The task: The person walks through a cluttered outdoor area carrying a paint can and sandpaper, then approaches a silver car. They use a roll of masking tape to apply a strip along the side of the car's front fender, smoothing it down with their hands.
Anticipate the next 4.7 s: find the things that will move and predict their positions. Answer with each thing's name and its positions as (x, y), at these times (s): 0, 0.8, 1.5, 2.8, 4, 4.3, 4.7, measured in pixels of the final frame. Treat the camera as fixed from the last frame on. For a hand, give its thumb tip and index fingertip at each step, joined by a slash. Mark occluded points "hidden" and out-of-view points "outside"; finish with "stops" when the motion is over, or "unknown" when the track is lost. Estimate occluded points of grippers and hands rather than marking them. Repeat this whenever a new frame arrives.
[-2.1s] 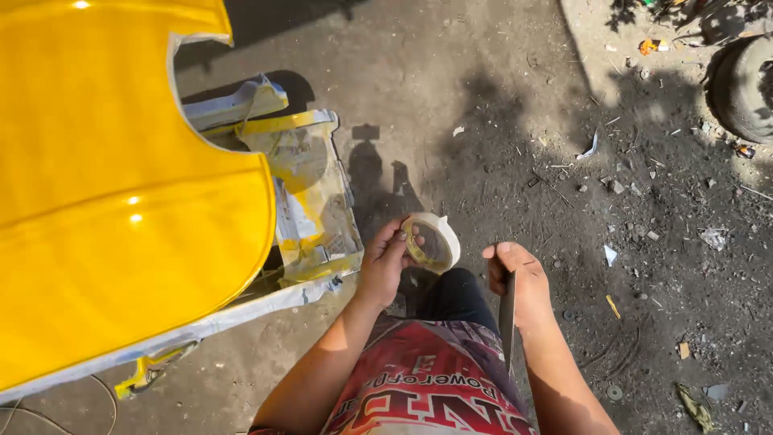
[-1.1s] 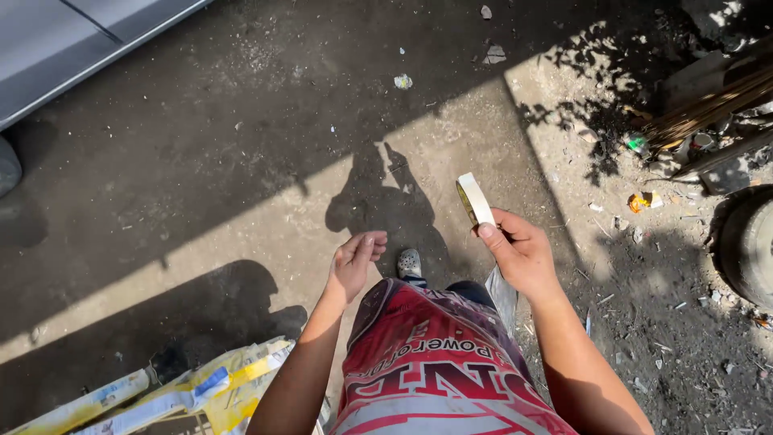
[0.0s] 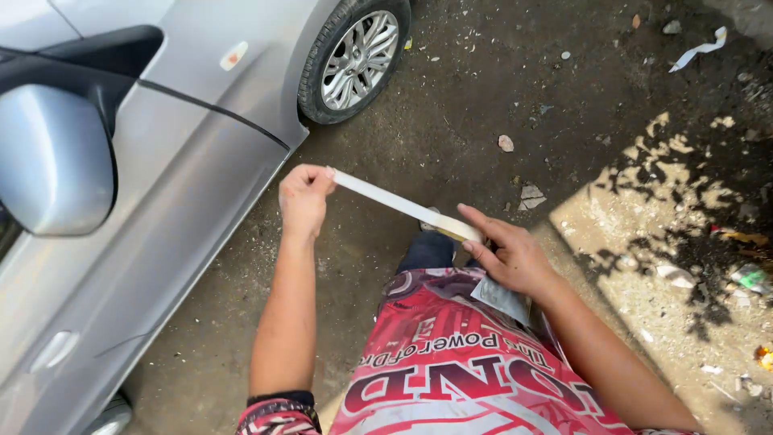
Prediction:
masking tape roll: (457, 227) outside outside stops
flat metal putty scrapers: (502, 298) (433, 38) (393, 19) (394, 24) (406, 20) stops
masking tape strip: (384, 197) outside outside outside stops
left hand: (334, 173)/(332, 178) outside outside outside outside stops
right hand: (465, 249)/(461, 216) (422, 4)/outside outside (384, 4)/outside stops

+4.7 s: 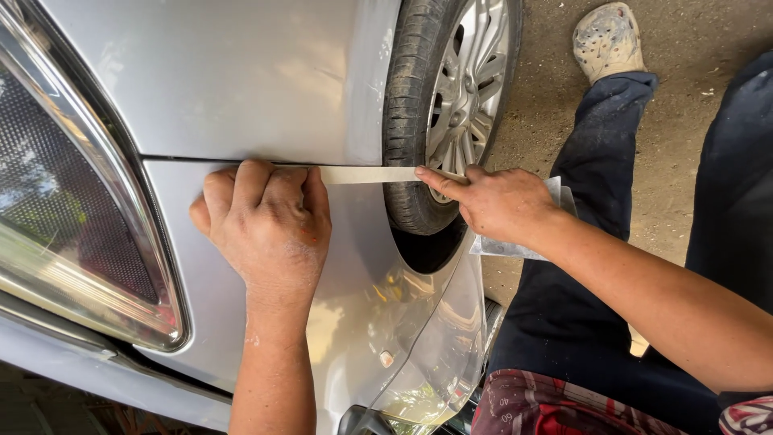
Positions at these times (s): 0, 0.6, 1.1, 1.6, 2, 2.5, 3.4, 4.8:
masking tape roll: (448, 179) (462, 182) (454, 181) (448, 177) (436, 174) (457, 189) (446, 187) (483, 189)
flat metal putty scrapers: (522, 232) (539, 235) (535, 233) (526, 228) (511, 225) (508, 246) (472, 245) (507, 273)
masking tape strip: (365, 174) (369, 177) (367, 175) (367, 173) (363, 174) (353, 175) (342, 174) (336, 169)
left hand: (306, 177)/(302, 181) (305, 180)/(303, 182) (304, 182)/(304, 181) (303, 181)/(302, 180) (307, 179)/(295, 179) (395, 223)/(375, 176) (402, 221)/(391, 167) (410, 203)/(390, 166)
right hand: (465, 206)/(419, 169) (479, 211)/(431, 173) (472, 210)/(426, 174) (465, 204)/(420, 169) (453, 202)/(409, 167) (441, 198)/(438, 169) (432, 191)/(434, 162) (466, 190)/(468, 180)

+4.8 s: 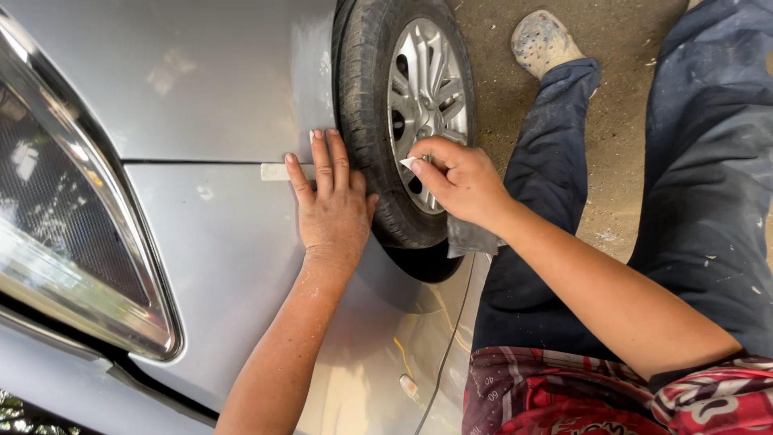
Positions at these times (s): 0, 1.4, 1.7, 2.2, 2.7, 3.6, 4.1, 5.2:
masking tape roll: (428, 163) (382, 180) (374, 176) (376, 168) (403, 177) (387, 165) (380, 169) (395, 168)
flat metal putty scrapers: (472, 236) (487, 191) (495, 185) (493, 180) (498, 177) (494, 175) (485, 173) (470, 206)
masking tape strip: hidden (322, 181) (317, 180) (318, 177) (336, 182) (329, 178) (330, 181) (300, 189)
left hand: (375, 198)/(349, 168) (283, 193)/(277, 194) (283, 193)/(280, 198) (283, 192)/(276, 193) (333, 225)/(295, 187) (346, 218)/(302, 170) (350, 221)/(312, 173) (374, 221)/(351, 174)
right hand: (412, 166)/(413, 159) (384, 203)/(352, 180) (396, 199)/(347, 179) (397, 198)/(345, 176) (401, 200)/(372, 182) (389, 192)/(369, 178) (383, 190)/(357, 183) (372, 189)/(378, 183)

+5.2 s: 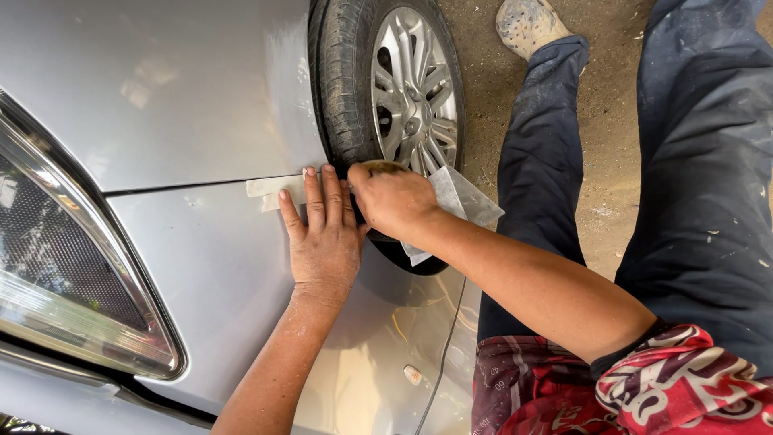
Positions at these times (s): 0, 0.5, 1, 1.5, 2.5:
masking tape roll: (382, 169) (542, 83) outside outside hidden
flat metal putty scrapers: (459, 203) (585, 189) outside outside hidden
left hand: (365, 223)/(338, 179) (365, 204)/(337, 177) (378, 236)/(355, 186) (318, 128)/(310, 98) unknown
right hand: (360, 193)/(366, 186) (550, 99)/(556, 87) outside outside unknown

